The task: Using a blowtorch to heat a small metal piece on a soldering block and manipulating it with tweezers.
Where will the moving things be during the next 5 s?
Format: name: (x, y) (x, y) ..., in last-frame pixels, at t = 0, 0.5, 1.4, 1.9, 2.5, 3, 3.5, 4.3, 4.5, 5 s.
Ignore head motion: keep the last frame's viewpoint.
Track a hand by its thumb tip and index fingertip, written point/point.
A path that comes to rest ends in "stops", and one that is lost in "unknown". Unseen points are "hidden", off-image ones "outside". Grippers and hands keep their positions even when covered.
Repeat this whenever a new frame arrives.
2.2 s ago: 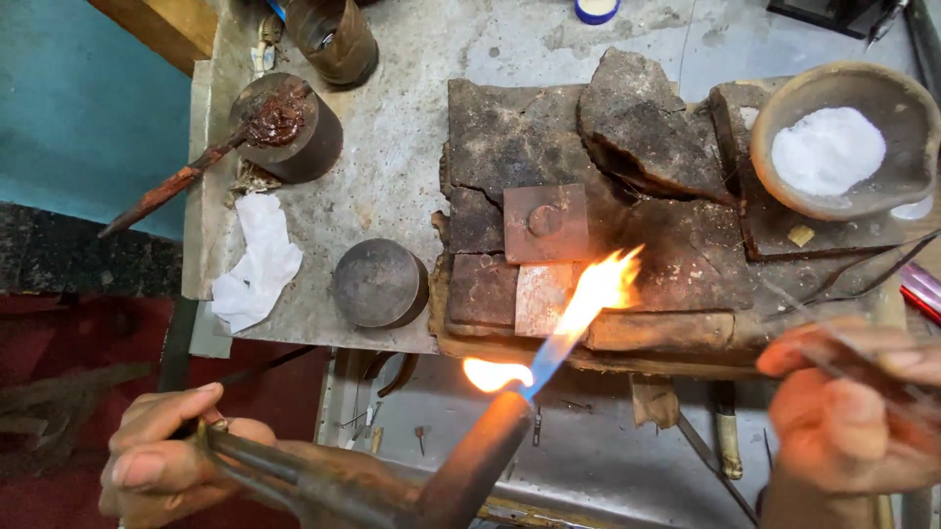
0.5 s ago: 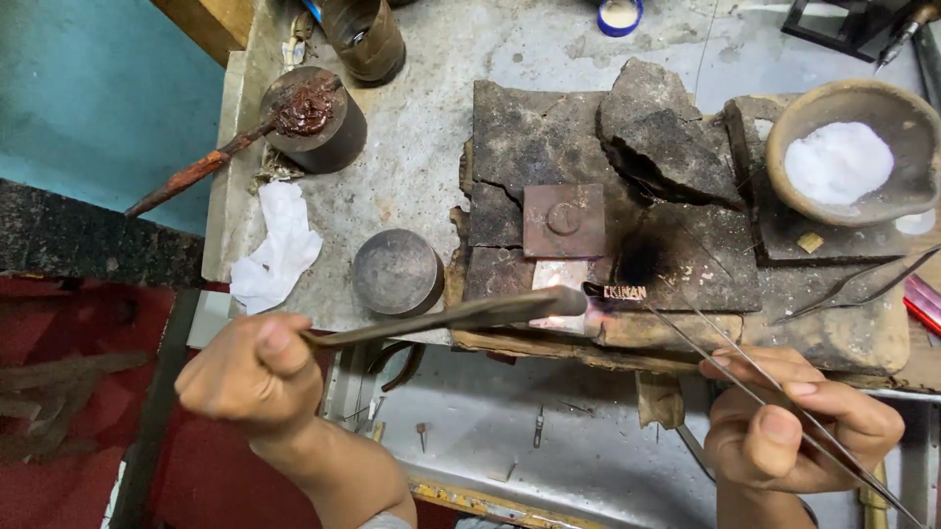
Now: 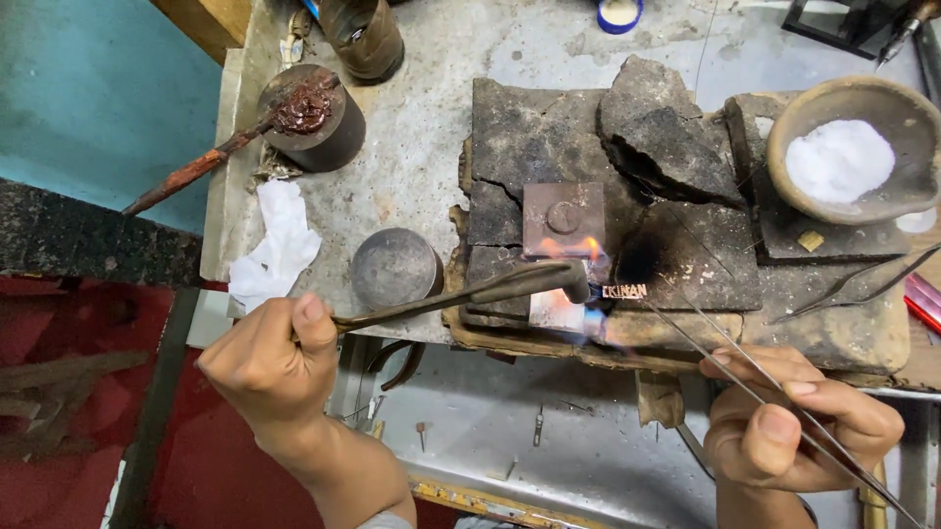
brass blowtorch: (478, 292) (469, 320) (472, 357) (466, 358) (467, 361) (465, 358) (449, 383) (466, 371) stops
long steel tweezers: (794, 407) (789, 407) (785, 398) (799, 293) (793, 298) (800, 302) (820, 382) (800, 392) (802, 396) (814, 404)
left hand: (303, 296)/(300, 342) (229, 338)/(288, 323) (234, 357)/(292, 331) (224, 364)/(288, 336) (228, 365)/(286, 333) (221, 363)/(284, 335) (204, 377)/(267, 345) (223, 369)/(287, 337) (224, 369)/(287, 338) (216, 371)/(280, 342)
right hand: (786, 411)/(807, 394) (786, 410)/(810, 392) (796, 412)/(820, 394) (848, 323)/(849, 283) (820, 315)/(826, 280) (819, 322)/(831, 285) (851, 405)/(866, 381) (805, 392)/(819, 381) (806, 391)/(816, 379) (807, 397)/(829, 384)

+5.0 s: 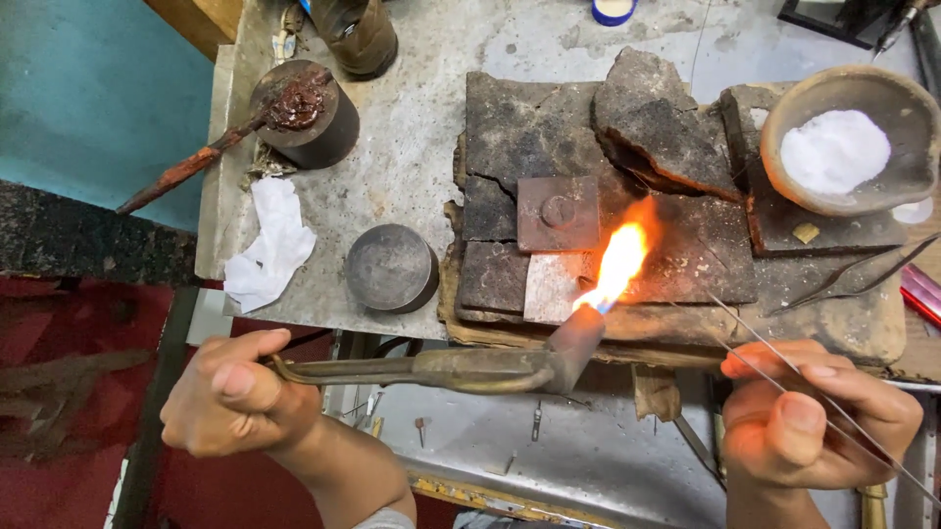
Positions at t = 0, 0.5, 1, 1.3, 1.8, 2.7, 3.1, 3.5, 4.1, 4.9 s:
brass blowtorch: (456, 369) (456, 378) (451, 370) (448, 372) (449, 359) (448, 355) (438, 385) (450, 392) (480, 383) (480, 370)
long steel tweezers: (809, 397) (805, 390) (807, 394) (811, 395) (801, 334) (802, 338) (817, 397) (817, 396) (806, 393) (804, 393)
left hand: (209, 367)/(275, 339) (207, 369)/(278, 340) (210, 372)/(279, 334) (203, 370)/(274, 337) (197, 374)/(264, 342) (202, 368)/(267, 338) (188, 383)/(263, 343) (204, 384)/(276, 342) (231, 377)/(295, 336) (240, 365)/(296, 331)
right hand: (802, 390)/(824, 377) (801, 390)/(823, 376) (803, 395)/(824, 380) (810, 395)/(833, 381) (800, 338)/(813, 316) (807, 346)/(815, 325) (811, 396)/(837, 382) (817, 399)/(838, 382) (804, 392)/(827, 378) (801, 393)/(822, 379)

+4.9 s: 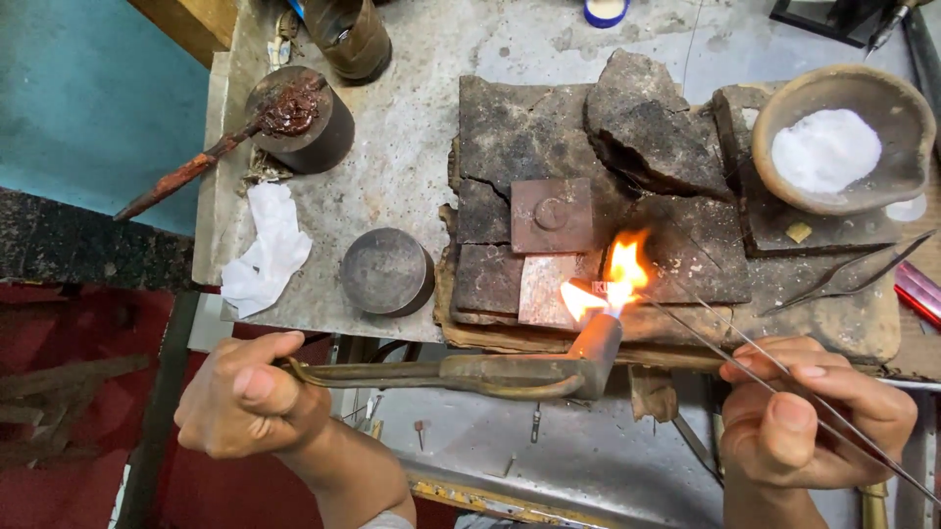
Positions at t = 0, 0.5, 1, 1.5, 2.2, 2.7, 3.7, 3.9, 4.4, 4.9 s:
brass blowtorch: (473, 373) (469, 371) (457, 378) (411, 394) (399, 391) (383, 408) (429, 387) (427, 388) (375, 402) (420, 416)
long steel tweezers: (797, 392) (796, 391) (795, 389) (789, 390) (781, 385) (797, 380) (775, 290) (775, 292) (811, 380) (792, 399)
left hand: (233, 372)/(290, 337) (228, 372)/(289, 336) (210, 381)/(281, 345) (185, 396)/(262, 349) (178, 397)/(253, 354) (159, 404)/(235, 357) (174, 394)/(250, 352) (173, 391)/(249, 352) (148, 406)/(230, 359) (197, 397)/(268, 351)
right hand: (793, 393)/(814, 378) (795, 395)/(815, 380) (794, 393)/(816, 378) (783, 387)/(800, 369) (788, 388)/(811, 374) (812, 391)/(830, 376) (784, 296)/(794, 271) (783, 300)/(793, 274) (829, 403)/(853, 382) (787, 404)/(808, 389)

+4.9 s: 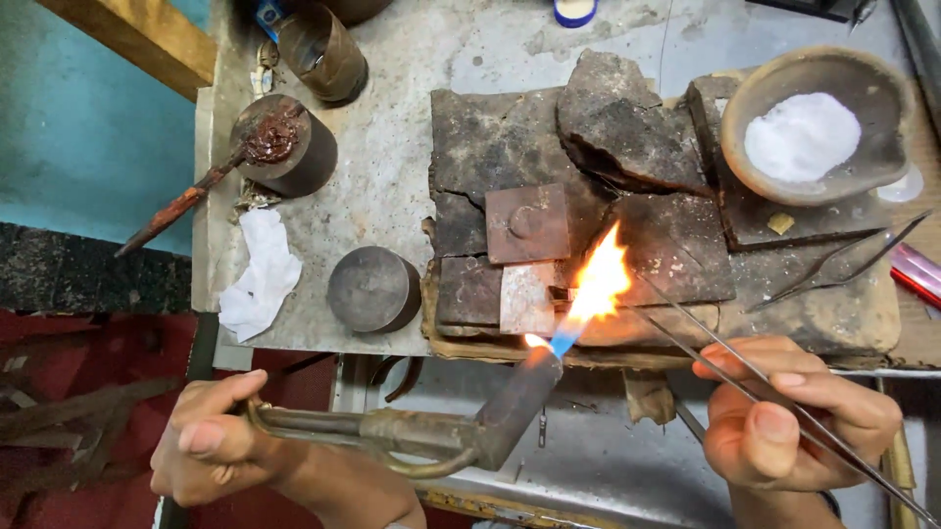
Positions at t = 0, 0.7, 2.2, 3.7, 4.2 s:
brass blowtorch: (404, 433) (400, 440) (377, 453) (379, 452) (381, 480)
long steel tweezers: (779, 400) (770, 390) (771, 401) (748, 397) (739, 398)
left hand: (177, 430)/(253, 377) (168, 433)/(246, 378) (135, 453)/(226, 384) (128, 484)/(216, 406) (117, 496)/(203, 418)
right hand: (774, 404)/(796, 388) (760, 390)/(783, 373) (781, 403)/(802, 385) (755, 413)/(785, 394) (751, 418)/(781, 396)

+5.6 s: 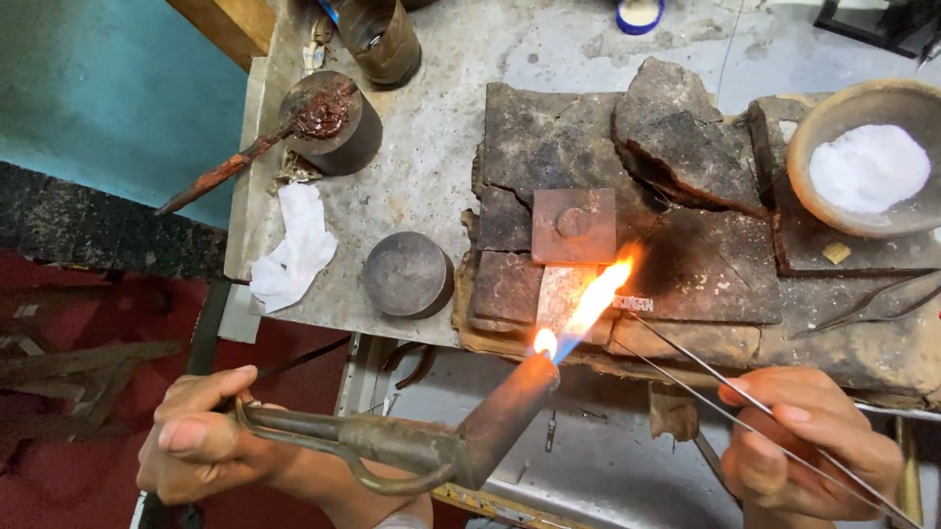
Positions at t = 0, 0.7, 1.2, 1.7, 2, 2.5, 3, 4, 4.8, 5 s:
brass blowtorch: (391, 442) (391, 451) (392, 455) (392, 452) (392, 456) (388, 453) (383, 455) (343, 437) (402, 430) (402, 430)
long steel tweezers: (767, 425) (761, 421) (761, 419) (761, 420) (761, 421) (761, 419) (760, 420) (809, 442) (808, 427) (808, 428)
left hand: (162, 427)/(243, 372) (142, 432)/(245, 376) (151, 435)/(244, 377) (148, 431)/(246, 374) (150, 432)/(246, 378) (146, 431)/(244, 376) (144, 438)/(239, 377) (193, 401)/(254, 353) (184, 418)/(261, 366) (185, 416)/(261, 365)
right hand: (763, 431)/(786, 412) (745, 429)/(774, 404) (739, 422)/(767, 398) (743, 427)/(772, 402) (742, 426)/(773, 405) (743, 424)/(776, 403) (741, 424)/(771, 403) (766, 427)/(792, 410) (790, 428)/(821, 416) (792, 429)/(823, 420)

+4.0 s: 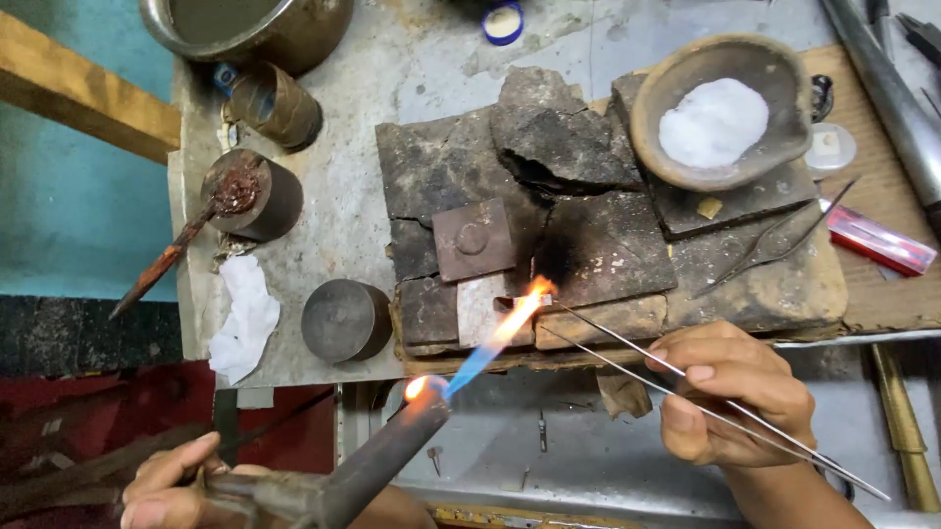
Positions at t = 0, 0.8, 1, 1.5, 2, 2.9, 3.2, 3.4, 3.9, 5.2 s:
brass blowtorch: (301, 497) (345, 479) (347, 478) (347, 479) (352, 478) (373, 463) (373, 465) (373, 467) (378, 462) (386, 438)
long steel tweezers: (713, 403) (704, 389) (705, 390) (703, 388) stops
left hand: (133, 500)/(204, 436) (117, 520)/(204, 449) (118, 517)/(204, 448) (116, 520)/(204, 450) (114, 522)/(203, 451) (134, 502)/(218, 435) (132, 503)/(221, 439) (135, 504)/(221, 437) (138, 501)/(222, 435) (148, 490)/(221, 433)
right hand: (675, 398)/(695, 375) (689, 395)/(716, 376) stops

